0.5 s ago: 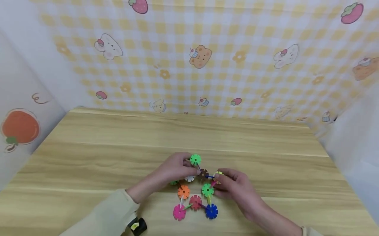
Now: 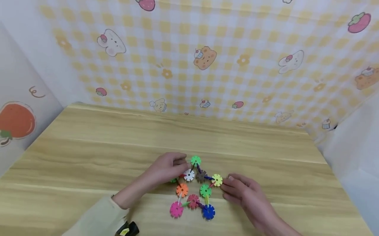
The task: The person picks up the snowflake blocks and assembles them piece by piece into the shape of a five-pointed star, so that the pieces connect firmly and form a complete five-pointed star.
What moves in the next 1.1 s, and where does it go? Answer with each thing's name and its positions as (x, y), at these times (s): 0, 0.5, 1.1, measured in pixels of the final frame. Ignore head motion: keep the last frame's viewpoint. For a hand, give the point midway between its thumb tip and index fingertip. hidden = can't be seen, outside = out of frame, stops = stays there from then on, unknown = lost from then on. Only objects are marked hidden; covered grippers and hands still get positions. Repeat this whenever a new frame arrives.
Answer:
left hand: (185, 161) (162, 184) (184, 191)
right hand: (227, 178) (240, 178) (245, 191)

